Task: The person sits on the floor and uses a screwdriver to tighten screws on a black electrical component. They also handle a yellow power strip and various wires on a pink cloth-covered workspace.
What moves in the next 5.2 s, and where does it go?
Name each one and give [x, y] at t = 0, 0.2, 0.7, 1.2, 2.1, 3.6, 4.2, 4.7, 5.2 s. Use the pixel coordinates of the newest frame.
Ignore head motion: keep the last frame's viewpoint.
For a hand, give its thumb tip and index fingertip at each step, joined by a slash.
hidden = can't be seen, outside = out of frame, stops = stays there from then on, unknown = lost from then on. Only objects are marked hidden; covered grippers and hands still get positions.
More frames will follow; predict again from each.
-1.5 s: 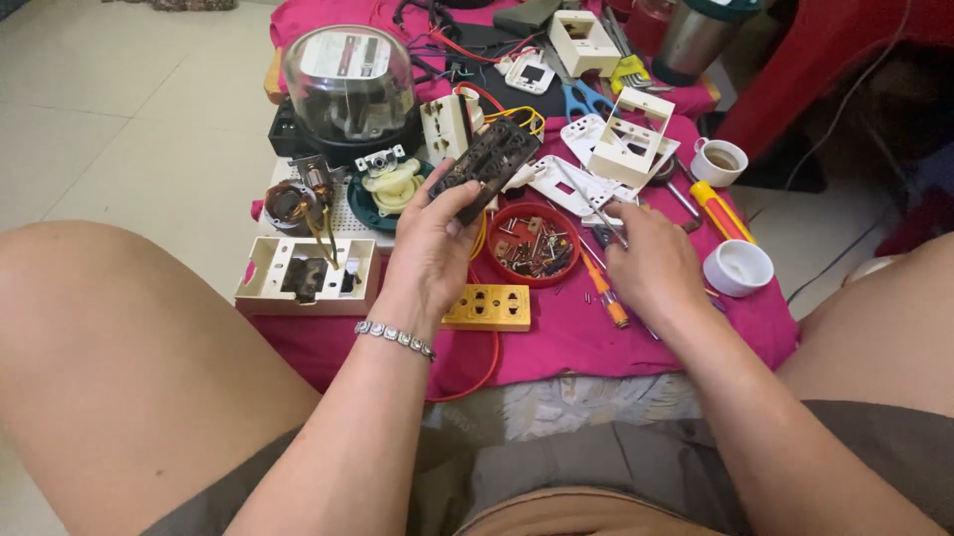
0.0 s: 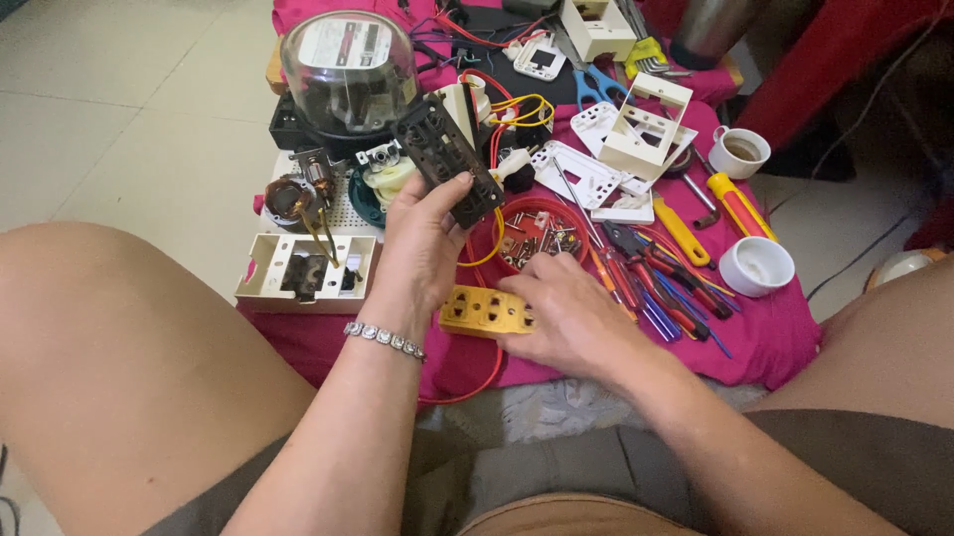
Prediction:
black socket base with red and yellow wires: [449, 159] [442, 163] [528, 200] [514, 187] hidden hidden hidden hidden hidden
yellow power strip cover: [487, 311] [524, 283] [564, 212] [552, 210] [529, 215] [512, 248] stops
left hand: [470, 176]/[452, 160] [464, 170]/[446, 157] [536, 169]/[539, 184] [550, 204]/[549, 199] [515, 192]/[519, 203] [495, 175]/[499, 181] [489, 165]/[502, 178] [479, 152]/[507, 183] [454, 147]/[507, 186]
right hand: [501, 344]/[505, 290] [541, 331]/[543, 265] [541, 249]/[585, 210] [537, 255]/[576, 203] [542, 239]/[536, 234] [519, 260]/[514, 248] [521, 257]/[511, 246] [536, 250]/[511, 240] [535, 249]/[508, 238]

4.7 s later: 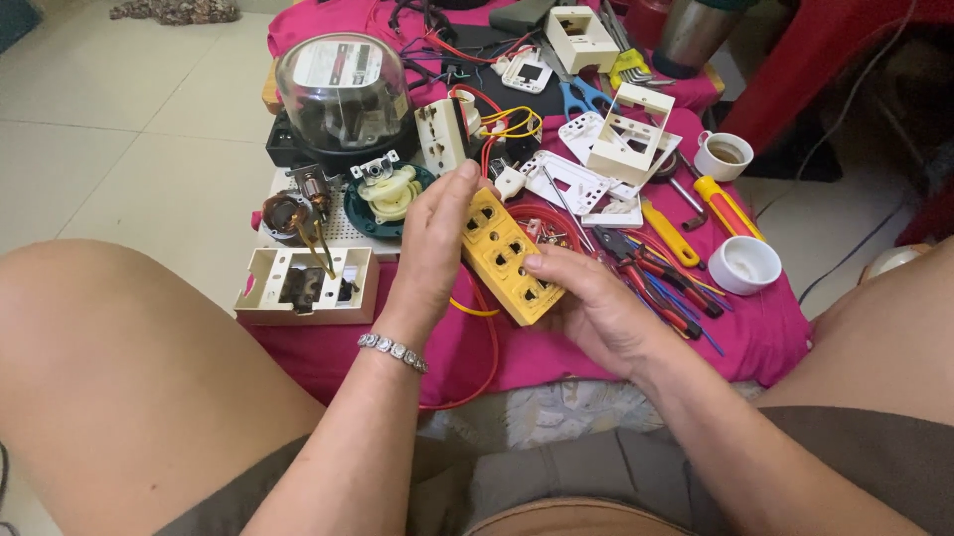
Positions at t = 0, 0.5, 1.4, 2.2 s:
yellow power strip cover: [508, 256] [504, 256] [500, 261] [490, 262]
left hand: [467, 164]/[496, 194] [443, 160]/[496, 197] [434, 169]/[497, 202] [410, 161]/[469, 188]

